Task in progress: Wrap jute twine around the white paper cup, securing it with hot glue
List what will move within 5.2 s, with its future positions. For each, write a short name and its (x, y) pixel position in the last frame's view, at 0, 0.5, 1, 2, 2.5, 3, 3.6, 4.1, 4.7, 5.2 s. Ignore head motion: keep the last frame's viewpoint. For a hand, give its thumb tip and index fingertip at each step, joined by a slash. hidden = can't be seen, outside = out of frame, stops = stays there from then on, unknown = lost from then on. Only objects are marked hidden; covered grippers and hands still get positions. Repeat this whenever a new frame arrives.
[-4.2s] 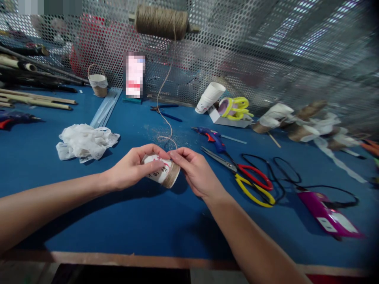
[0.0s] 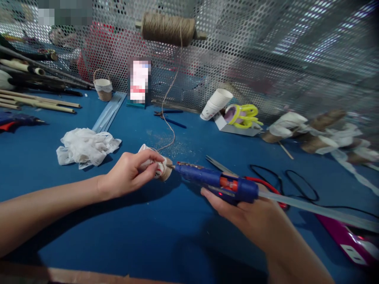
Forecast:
white paper cup wrapped with twine: (158, 164) (159, 166) (159, 166) (159, 164) (158, 165) (159, 167) (158, 165) (158, 164) (159, 168) (164, 179)
blue hot glue gun with red trigger: (218, 183) (220, 179) (223, 182) (222, 186) (225, 184) (226, 181) (227, 184) (226, 138) (218, 147) (218, 147)
left hand: (155, 165)/(160, 162) (157, 173)/(165, 169) (156, 172)/(166, 169) (156, 168)/(162, 165) (157, 170)/(163, 167) (158, 176)/(167, 174) (156, 173)/(164, 170) (155, 169)/(162, 167) (157, 177)/(166, 177) (161, 187)/(171, 186)
right hand: (208, 187)/(204, 194) (213, 186)/(204, 194) (210, 189)/(212, 202) (210, 193)/(208, 205) (210, 193)/(213, 208) (211, 191)/(219, 209) (210, 194)/(215, 208) (219, 140)/(221, 153) (183, 140)/(174, 161) (173, 154)/(170, 158)

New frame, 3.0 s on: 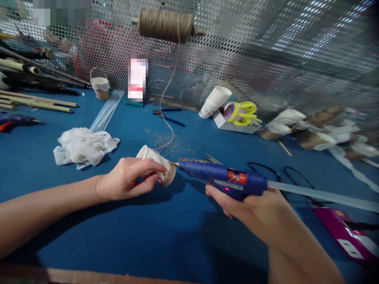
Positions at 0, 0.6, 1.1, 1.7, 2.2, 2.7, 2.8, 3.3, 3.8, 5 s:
white paper cup wrapped with twine: (158, 166) (157, 164) (157, 162) (158, 167) (163, 178) stops
blue hot glue gun with red trigger: (225, 178) (225, 182) (225, 136) (217, 145) stops
strand of jute twine: (161, 111) (161, 111) (161, 111) (161, 111) (164, 113) (165, 117) (164, 117) (164, 119) (164, 118) (162, 116)
left hand: (157, 175)/(166, 173) (155, 171)/(163, 169) (153, 168)/(161, 166) (156, 176)/(165, 176) (159, 185)/(169, 184) (159, 172)/(163, 171) (159, 172)/(162, 171) (160, 176)/(165, 173) (158, 181)/(165, 179) (158, 171)/(162, 168)
right hand: (210, 188)/(218, 207) (209, 192)/(213, 206) (218, 138)/(220, 150) (182, 138)/(173, 159) (171, 152)/(168, 157) (180, 152)/(180, 158) (181, 152)/(181, 157) (176, 153)/(178, 158) (172, 155)/(174, 162) (165, 158)/(170, 165)

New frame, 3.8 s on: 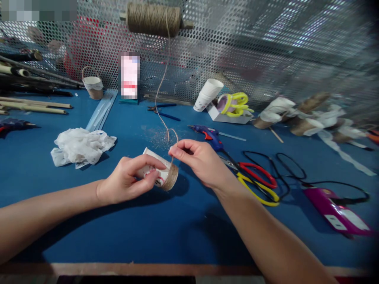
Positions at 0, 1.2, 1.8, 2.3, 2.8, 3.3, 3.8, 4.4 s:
white paper cup wrapped with twine: (160, 170) (158, 170) (159, 163) (157, 162) (154, 162) (152, 161) (151, 161) (153, 158)
blue hot glue gun with red trigger: (210, 135) (210, 135) (210, 135) (210, 135) (210, 135) (209, 134) (213, 126) (206, 168)
strand of jute twine: (158, 113) (156, 111) (154, 109) (155, 107) stops
left hand: (155, 173)/(162, 171) (155, 164)/(159, 161) (159, 177)/(163, 166) (159, 173)/(163, 144) (154, 152)/(159, 151) (154, 152)/(155, 151) (153, 151)/(154, 149) (149, 147)/(154, 149)
right hand: (168, 148)/(171, 155) (162, 152)/(167, 158) (173, 139)/(166, 152) (172, 160)/(169, 151) (173, 156)/(171, 147) (208, 139)/(216, 142) (209, 134)/(212, 136) (191, 182)/(193, 182)

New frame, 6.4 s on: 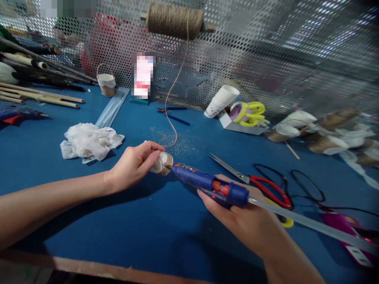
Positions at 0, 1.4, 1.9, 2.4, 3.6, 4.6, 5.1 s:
blue hot glue gun with red trigger: (212, 186) (220, 177) (221, 176) (221, 179) hidden (227, 177) (227, 177)
left hand: (157, 152)/(162, 152) (158, 160)/(166, 158) (158, 161)/(165, 158) (158, 158)/(164, 156) (159, 154)/(162, 154) (161, 168)/(170, 167) (159, 165)/(168, 164)
right hand: (203, 190)/(208, 197) (210, 183)/(207, 190) (213, 189)/(204, 197) (213, 183)/(206, 190) unknown

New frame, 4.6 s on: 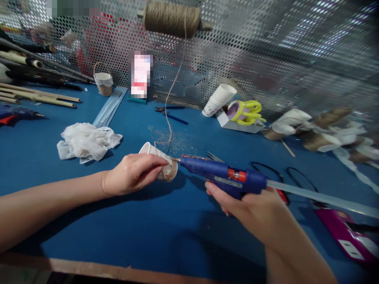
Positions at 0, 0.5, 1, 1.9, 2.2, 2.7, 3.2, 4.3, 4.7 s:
white paper cup wrapped with twine: (160, 163) (160, 162) (161, 163) (156, 156) (155, 155) (163, 167) (168, 183) (165, 182) (165, 180)
blue hot glue gun with red trigger: (225, 175) (225, 176) (221, 182) (243, 146) (224, 135) (224, 140) stops
strand of jute twine: (165, 106) (165, 106) (165, 106) (165, 106) (165, 106) (165, 106) (156, 111) (155, 116) (160, 117)
left hand: (160, 167)/(168, 167) (157, 164)/(167, 163) (157, 156)/(162, 156) (154, 145)/(157, 147) (153, 146)/(157, 146) (160, 169)/(168, 167) (168, 189)/(178, 186) (165, 172)/(171, 165) (164, 170)/(169, 164)
right hand: (210, 186)/(227, 212) (210, 187)/(228, 216) (205, 191)/(209, 202) (224, 151)/(225, 163) (221, 133)/(225, 145) (187, 139)/(182, 154) (172, 157)/(170, 157) (186, 142)/(186, 143) (191, 141)/(190, 143)

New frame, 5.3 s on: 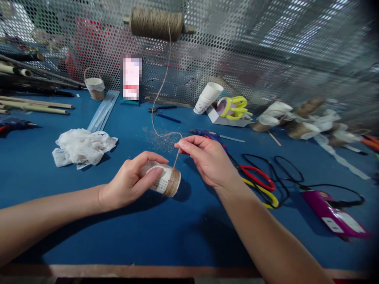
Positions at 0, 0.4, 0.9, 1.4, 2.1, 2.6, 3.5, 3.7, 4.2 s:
white paper cup wrapped with twine: (162, 178) (163, 180) (163, 176) (161, 174) (153, 158) (153, 156) (157, 162) (159, 167) (161, 171)
strand of jute twine: (152, 115) (152, 113) (151, 111) (150, 110) (147, 106) (147, 106) (148, 111) stops
left hand: (159, 169)/(165, 162) (159, 172)/(166, 166) (158, 174)/(165, 169) (156, 170)/(164, 165) (151, 144)/(152, 144) (150, 150)/(154, 147) (160, 162)/(165, 152) (160, 167)/(168, 153) (162, 171)/(166, 161)
right hand: (178, 142)/(178, 144) (177, 144)/(177, 146) (171, 151)/(170, 155) (163, 157)/(164, 162) (166, 152)/(170, 161) (161, 159)/(168, 162) (169, 161)/(176, 166) (177, 151)/(172, 154) (178, 151)/(159, 156)

